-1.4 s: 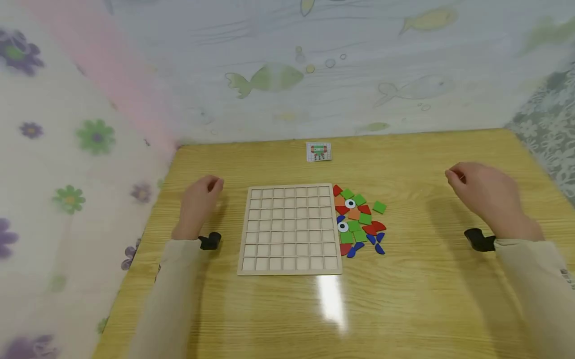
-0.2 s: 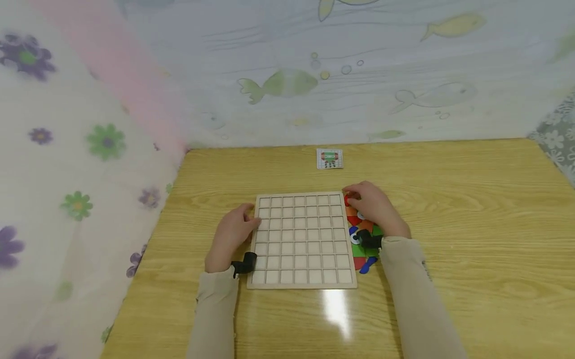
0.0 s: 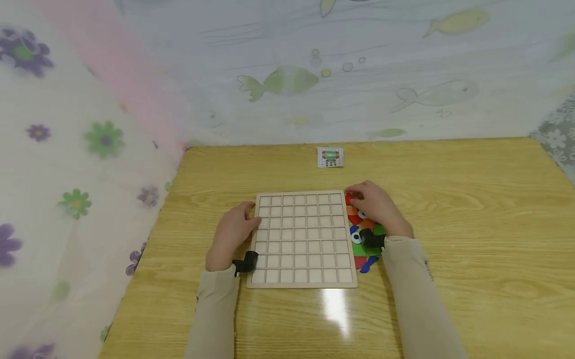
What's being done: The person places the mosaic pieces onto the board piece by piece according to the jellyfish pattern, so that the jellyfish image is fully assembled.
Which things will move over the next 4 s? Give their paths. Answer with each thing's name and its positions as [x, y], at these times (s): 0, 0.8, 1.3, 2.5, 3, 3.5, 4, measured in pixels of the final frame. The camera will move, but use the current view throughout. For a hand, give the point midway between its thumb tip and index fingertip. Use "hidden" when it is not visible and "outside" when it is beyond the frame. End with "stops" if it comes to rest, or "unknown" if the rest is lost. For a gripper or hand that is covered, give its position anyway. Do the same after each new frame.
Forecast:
red quarter-circle tile: [349, 198] [349, 198] [352, 198] [309, 200] [300, 200] [284, 203] [283, 206]
right hand: [345, 196] [358, 198] [348, 198] [306, 198] [298, 196] [282, 200] [279, 203]

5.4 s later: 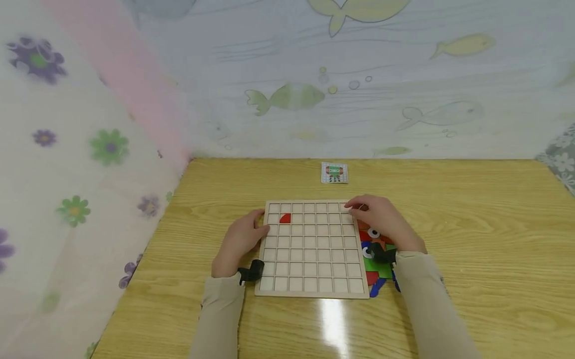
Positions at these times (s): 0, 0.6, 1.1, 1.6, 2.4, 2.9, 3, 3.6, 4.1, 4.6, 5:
green square tile: hidden [372, 218] [373, 218] [363, 206] [313, 218] [297, 216] stops
right hand: [345, 210] [367, 218] [368, 219] [357, 205] [311, 214] [296, 212] [296, 213] [298, 215] [322, 219] [348, 216] [369, 216]

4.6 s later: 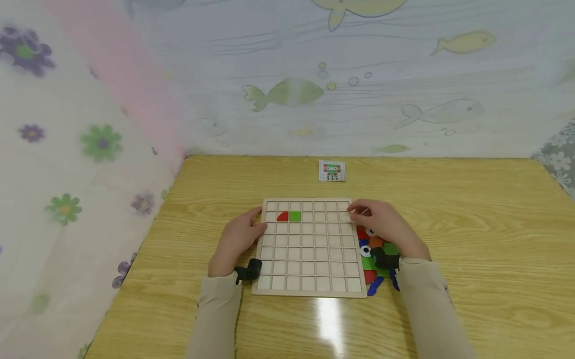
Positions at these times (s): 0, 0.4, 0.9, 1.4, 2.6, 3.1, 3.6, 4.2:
green square tile: [382, 228] [382, 228] [382, 226] [382, 226] [384, 228] [368, 213] [334, 214] [309, 215]
right hand: [346, 214] [367, 214] [377, 224] [378, 226] [380, 228] [362, 213] [328, 209] [307, 211]

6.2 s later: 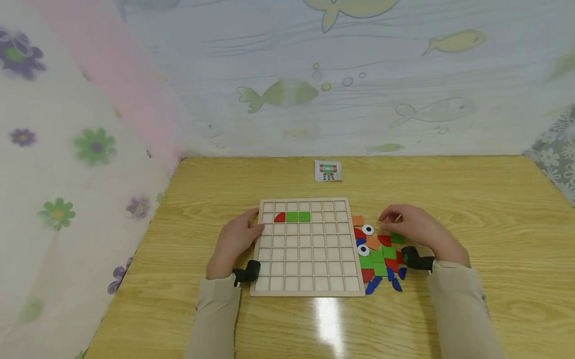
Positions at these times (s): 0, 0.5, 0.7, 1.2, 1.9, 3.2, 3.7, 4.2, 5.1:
green square tile: [396, 238] [395, 235] [393, 232] [388, 219] [334, 209] [316, 216] stops
red quarter-circle tile: [385, 240] [385, 240] [385, 240] [385, 240] [385, 240] [385, 240] [385, 240] [385, 240] [379, 229]
right hand: [377, 225] [389, 234] [386, 233] [383, 221] [331, 207] [318, 208] [339, 202] [357, 209] [374, 231]

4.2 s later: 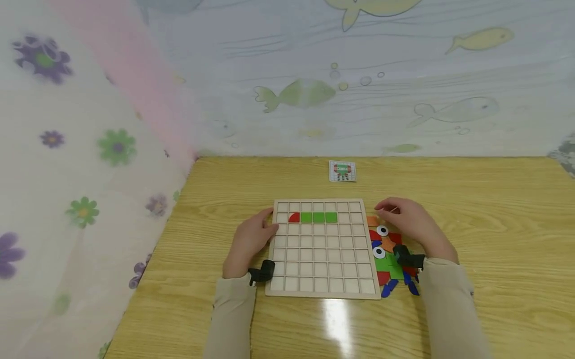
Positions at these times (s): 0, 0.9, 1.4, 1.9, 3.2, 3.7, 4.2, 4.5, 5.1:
red quarter-circle tile: [395, 238] [396, 232] [390, 215] [371, 214] [343, 215] stops
right hand: [373, 211] [390, 233] [381, 220] [359, 221] [340, 213] [341, 215] [344, 209] [349, 208] [369, 218]

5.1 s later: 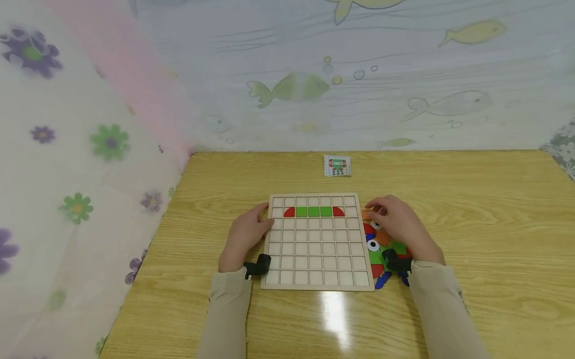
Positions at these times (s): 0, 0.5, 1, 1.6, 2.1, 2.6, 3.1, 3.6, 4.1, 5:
orange square tile: [367, 214] [368, 214] [363, 209] [322, 213] [299, 219] [288, 222] stops
right hand: [363, 212] [364, 215] [356, 206] [317, 211] [294, 215] [287, 220] [288, 219] [300, 221] [320, 224] [370, 217]

